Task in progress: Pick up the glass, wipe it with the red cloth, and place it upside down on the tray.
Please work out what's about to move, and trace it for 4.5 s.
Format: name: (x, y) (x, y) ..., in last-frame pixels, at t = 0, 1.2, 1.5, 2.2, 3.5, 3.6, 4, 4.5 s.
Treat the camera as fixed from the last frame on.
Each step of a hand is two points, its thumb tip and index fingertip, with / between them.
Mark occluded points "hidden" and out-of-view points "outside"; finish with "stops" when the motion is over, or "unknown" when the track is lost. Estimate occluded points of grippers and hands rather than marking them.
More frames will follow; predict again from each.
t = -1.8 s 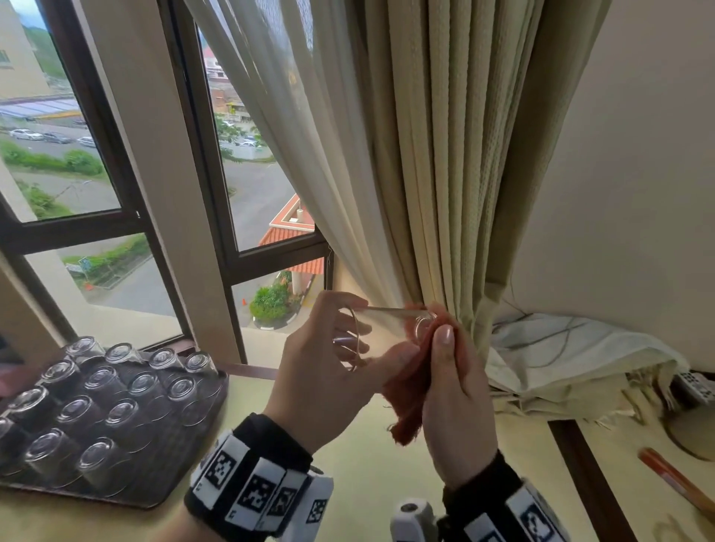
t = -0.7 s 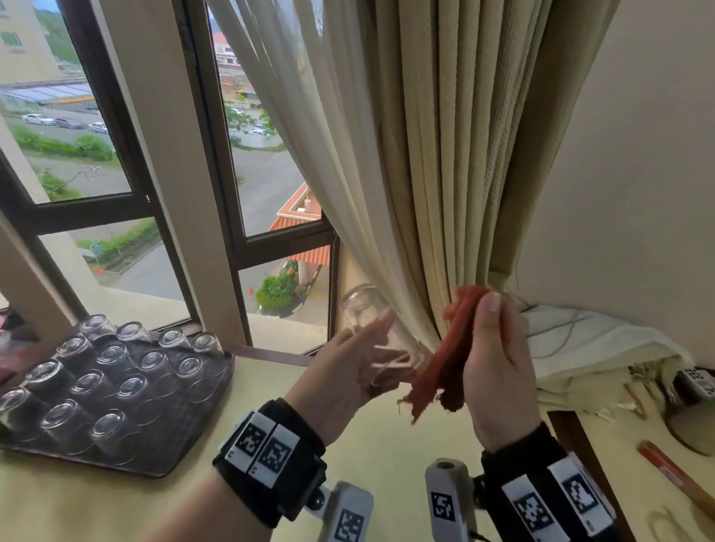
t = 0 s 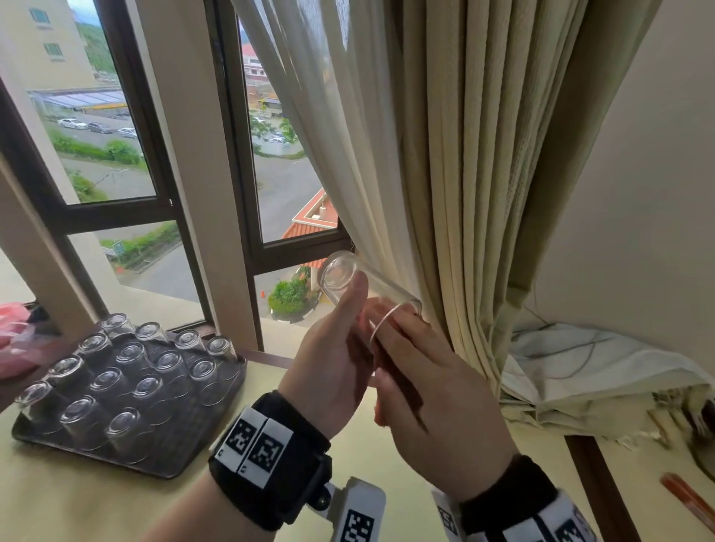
clear drinking glass: (369, 298) (392, 301) (392, 308) (382, 305) (385, 334) (377, 328) (382, 355) (339, 397)
red cloth: (382, 330) (378, 362) (374, 337) (371, 340) (386, 350) (383, 353) (382, 378) (341, 417)
left hand: (363, 276)/(399, 314) (405, 296)/(393, 318) (403, 310)/(401, 323) (393, 302)/(388, 326) (368, 303)/(379, 302) (360, 293)/(370, 297) (357, 321)/(366, 318) (321, 366)/(327, 362)
right hand: (385, 364)/(366, 305) (387, 330)/(382, 282) (373, 356)/(365, 312) (376, 322)/(356, 290) (358, 404)/(369, 312) (377, 391)/(371, 306) (357, 421)/(368, 321) (320, 463)/(319, 359)

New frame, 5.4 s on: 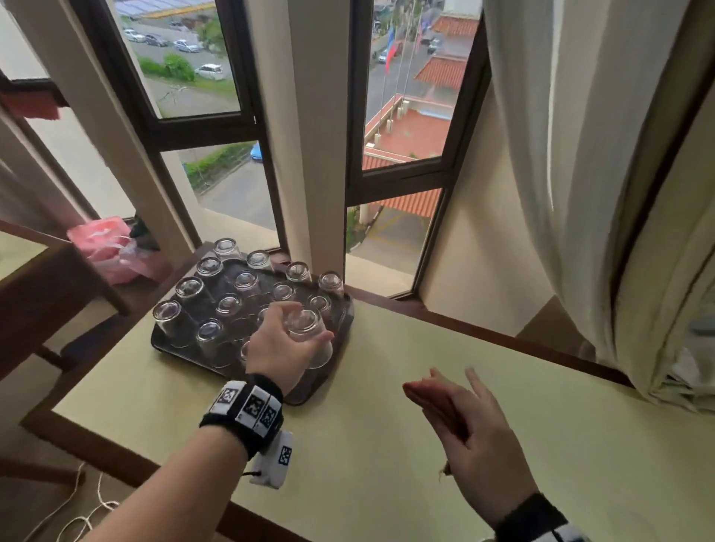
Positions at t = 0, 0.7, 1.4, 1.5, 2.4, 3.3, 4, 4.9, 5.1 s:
clear drinking glass: (307, 336) (306, 341) (322, 350) stops
red cloth: (440, 407) (452, 438) outside outside outside outside outside outside outside
left hand: (331, 335)/(302, 309) (320, 346)/(302, 321) outside/(617, 468) outside/(682, 500) outside/(714, 480) outside outside outside outside
right hand: (428, 417)/(424, 380) (442, 439)/(442, 414) outside outside outside outside outside outside outside

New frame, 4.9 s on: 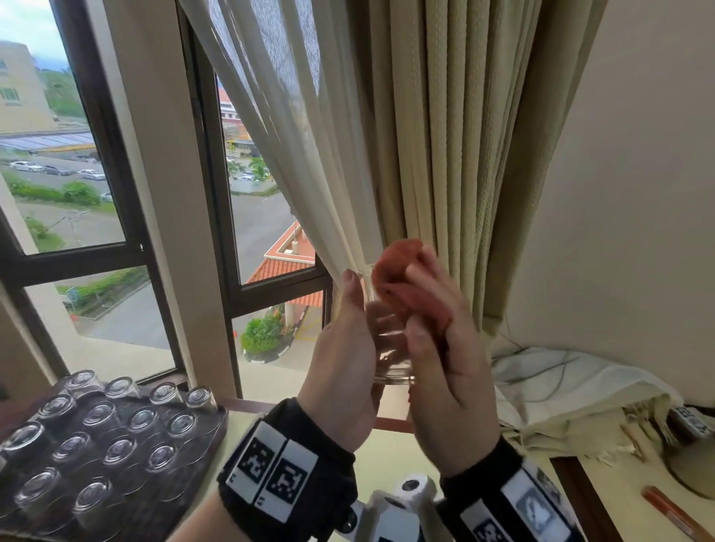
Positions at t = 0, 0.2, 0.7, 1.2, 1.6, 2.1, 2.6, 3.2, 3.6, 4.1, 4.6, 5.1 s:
clear drinking glass: (383, 327) (367, 312) (363, 310) (385, 323) (376, 323) (370, 326) (381, 337) (367, 321) (372, 325) (386, 330) (384, 320) (382, 319)
red cloth: (407, 291) (403, 345) (401, 355) (404, 339) (399, 324) (389, 330) (405, 321) (395, 357) (393, 321) (411, 315) (376, 325) (407, 348)
left hand: (353, 273)/(411, 301) (327, 264)/(389, 299) (366, 251)/(380, 287) (353, 274)/(414, 312) (346, 272)/(409, 306) (349, 268)/(409, 297) (351, 284)/(416, 316) (323, 275)/(386, 303) (356, 269)/(416, 299) (355, 276)/(422, 307) (358, 294)/(405, 306) (396, 274)/(404, 305)
right hand: (414, 330)/(408, 281) (406, 366)/(401, 330) (405, 376)/(406, 364) (409, 380)/(408, 324) (403, 373)/(399, 322) (401, 381)/(395, 320) (412, 350)/(413, 295) (405, 386)/(401, 329) (404, 373)/(398, 316) (420, 360)/(418, 303) (394, 377)/(382, 320) (405, 392)/(413, 328)

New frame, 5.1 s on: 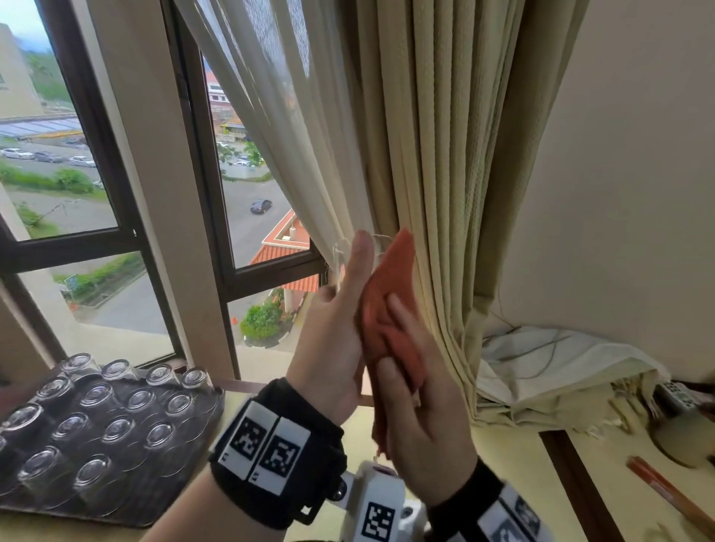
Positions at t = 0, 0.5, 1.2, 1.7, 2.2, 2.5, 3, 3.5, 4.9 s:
clear drinking glass: (364, 291) (373, 297) (373, 310) (371, 294) (376, 303) (367, 294) (359, 286) (367, 300) (421, 318)
red cloth: (390, 318) (398, 318) (401, 347) (400, 337) (406, 329) (393, 330) (391, 334) (385, 320) (443, 385)
left hand: (375, 243)/(390, 280) (348, 244)/(399, 278) (358, 255)/(397, 284) (368, 247)/(392, 284) (340, 255)/(392, 279) (325, 255)/(385, 280) (376, 235)/(370, 264) (342, 258)/(393, 281) (446, 339)/(409, 301)
right hand: (387, 362)/(395, 299) (399, 350)/(401, 287) (423, 319)/(406, 282) (418, 313)/(406, 275) (417, 310)/(414, 268) (396, 354)/(397, 295) (390, 362)/(396, 301) (393, 359)/(393, 296) (468, 332)/(416, 327)

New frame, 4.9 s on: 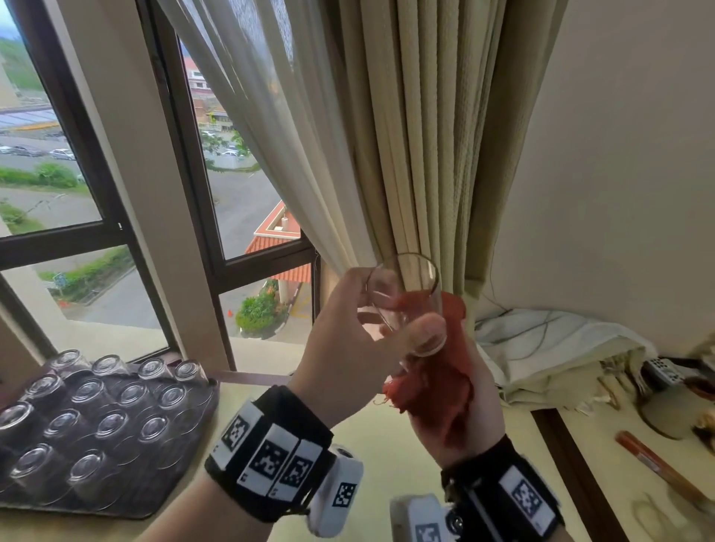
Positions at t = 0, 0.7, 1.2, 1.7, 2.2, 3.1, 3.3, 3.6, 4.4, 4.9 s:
clear drinking glass: (409, 302) (371, 333) (380, 316) (382, 330) (391, 360) (391, 301) (386, 298) (368, 289) (388, 295) (382, 296)
red cloth: (433, 369) (413, 349) (419, 340) (434, 370) (441, 357) (384, 302) (380, 306) (365, 299) (385, 295) (416, 321)
left hand: (435, 322)/(397, 286) (395, 352)/(362, 307) (398, 348)/(361, 298) (388, 346)/(367, 324) (413, 370)/(395, 351) (413, 314)/(407, 327) (401, 298)/(394, 318) (394, 294)/(387, 311) (407, 310)/(395, 322) (386, 296)/(400, 301)
right hand: (458, 315)/(405, 311) (441, 315)/(417, 299) (443, 321)/(431, 291) (446, 327)/(407, 322) (464, 315)/(446, 308) (373, 373)/(362, 310) (353, 374)/(358, 289) (379, 368)/(353, 308) (369, 359)/(356, 315) (409, 321)/(398, 305)

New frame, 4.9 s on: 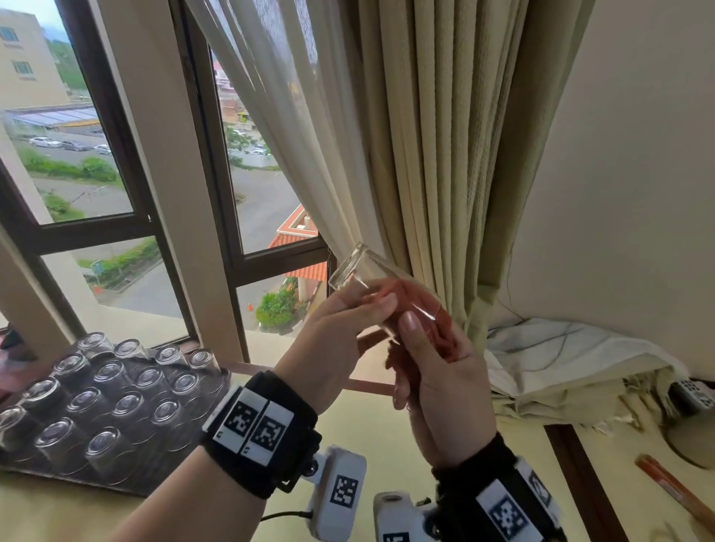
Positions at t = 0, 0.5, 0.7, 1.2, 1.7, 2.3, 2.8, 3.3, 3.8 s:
clear drinking glass: (383, 294) (393, 315) (392, 318) (375, 318) (334, 347) (216, 423) (118, 441) (140, 452) (145, 458)
red cloth: (416, 321) (395, 335) (393, 329) (374, 324) (355, 375) (257, 440) (225, 435) (217, 495) (228, 495)
left hand: (387, 294)/(402, 300) (396, 288)/(395, 300) (381, 286)/(387, 290) (380, 287)/(372, 297) (326, 332)/(321, 321) (204, 415)/(189, 397) (147, 437)/(110, 418) (160, 452)/(136, 431) (165, 458)/(143, 438)
right hand: (408, 321)/(398, 303) (391, 369)/(379, 303) (365, 391)/(375, 297) (358, 375)/(355, 297) (353, 370)/(337, 346) (227, 456)/(241, 436) (205, 471)/(212, 463) (208, 496)/(220, 496) (219, 506)/(225, 502)

